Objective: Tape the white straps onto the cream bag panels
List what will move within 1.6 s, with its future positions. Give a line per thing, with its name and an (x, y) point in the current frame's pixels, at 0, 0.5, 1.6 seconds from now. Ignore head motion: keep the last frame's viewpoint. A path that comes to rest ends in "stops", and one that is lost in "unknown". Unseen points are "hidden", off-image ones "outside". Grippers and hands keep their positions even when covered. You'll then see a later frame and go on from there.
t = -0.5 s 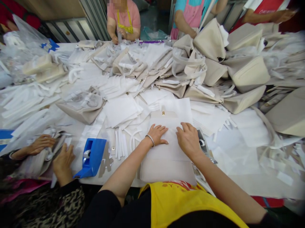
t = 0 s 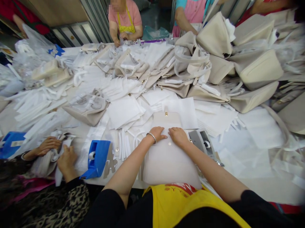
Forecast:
white wrapping sheet: (169, 145) (170, 150) (169, 153)

